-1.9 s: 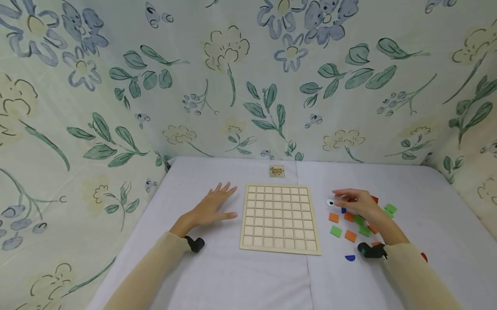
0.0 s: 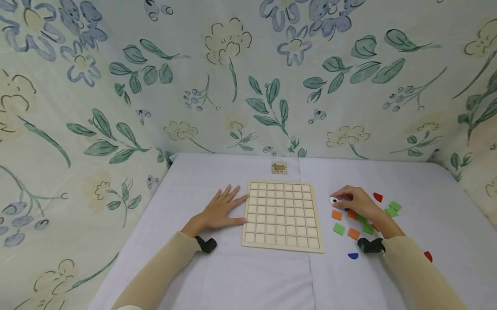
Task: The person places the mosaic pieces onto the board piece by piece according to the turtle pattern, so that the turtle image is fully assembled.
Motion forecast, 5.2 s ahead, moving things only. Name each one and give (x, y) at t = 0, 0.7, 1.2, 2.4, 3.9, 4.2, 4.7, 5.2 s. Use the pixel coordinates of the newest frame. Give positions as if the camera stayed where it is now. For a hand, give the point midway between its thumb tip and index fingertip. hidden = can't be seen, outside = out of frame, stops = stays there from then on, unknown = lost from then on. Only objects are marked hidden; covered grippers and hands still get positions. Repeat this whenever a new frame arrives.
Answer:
white eye tile with black dot: (334, 201) (329, 192) (299, 185) (255, 190) stops
right hand: (337, 201) (334, 194) (303, 187) (257, 191) (266, 186) (283, 182) (330, 183) (356, 189)

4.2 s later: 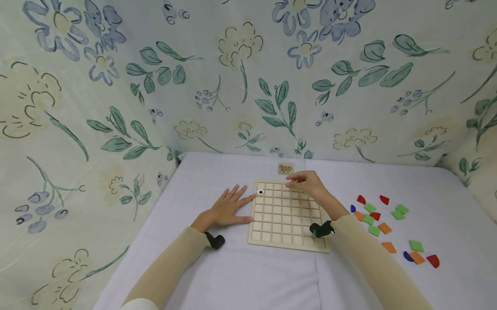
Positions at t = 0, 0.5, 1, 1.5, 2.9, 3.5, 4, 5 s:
red quarter-circle tile: (361, 200) (361, 200) (361, 200) (361, 200) (361, 198) (351, 193) (319, 188) (277, 188)
right hand: (290, 182) (336, 184) (363, 191) (366, 198) (366, 200) (354, 195) (322, 190) (279, 189)

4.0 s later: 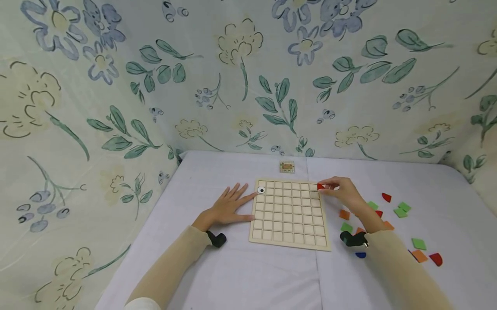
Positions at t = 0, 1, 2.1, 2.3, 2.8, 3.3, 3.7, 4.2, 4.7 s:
red quarter-circle tile: (321, 186) (278, 186) (269, 189) stops
right hand: (324, 188) (280, 188) (271, 191) (271, 191) (271, 192) (271, 191) (277, 187) (301, 191) (327, 202)

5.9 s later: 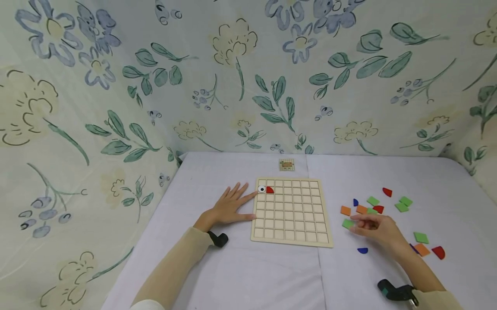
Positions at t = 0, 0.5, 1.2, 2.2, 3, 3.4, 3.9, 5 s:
green square tile: (348, 224) (348, 224) (347, 224) (342, 218) (305, 204) (287, 199) (269, 196) (260, 196)
right hand: (356, 226) (355, 229) (354, 229) (349, 221) (310, 204) (292, 200) (274, 196) (264, 196)

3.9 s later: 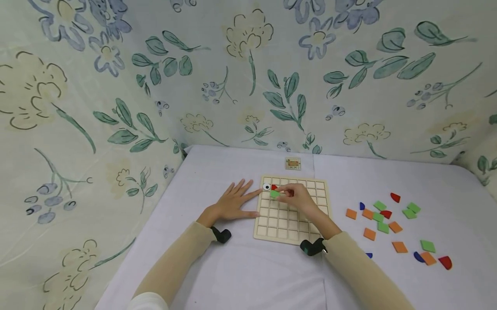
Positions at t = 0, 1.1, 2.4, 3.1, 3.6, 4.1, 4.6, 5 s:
right hand: (280, 196) (270, 195) (278, 190) (326, 184) (360, 193) (383, 205) (392, 217) (392, 223)

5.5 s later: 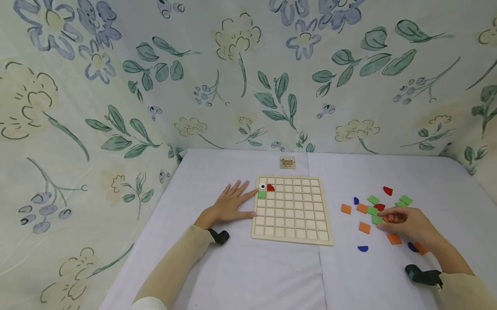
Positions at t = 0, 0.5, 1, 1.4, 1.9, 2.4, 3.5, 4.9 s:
green square tile: (377, 220) (377, 220) (377, 221) (377, 219) (365, 210) (335, 201) (281, 190) (271, 195)
right hand: (383, 221) (383, 223) (383, 223) (383, 221) (372, 212) (342, 203) (286, 192) (275, 196)

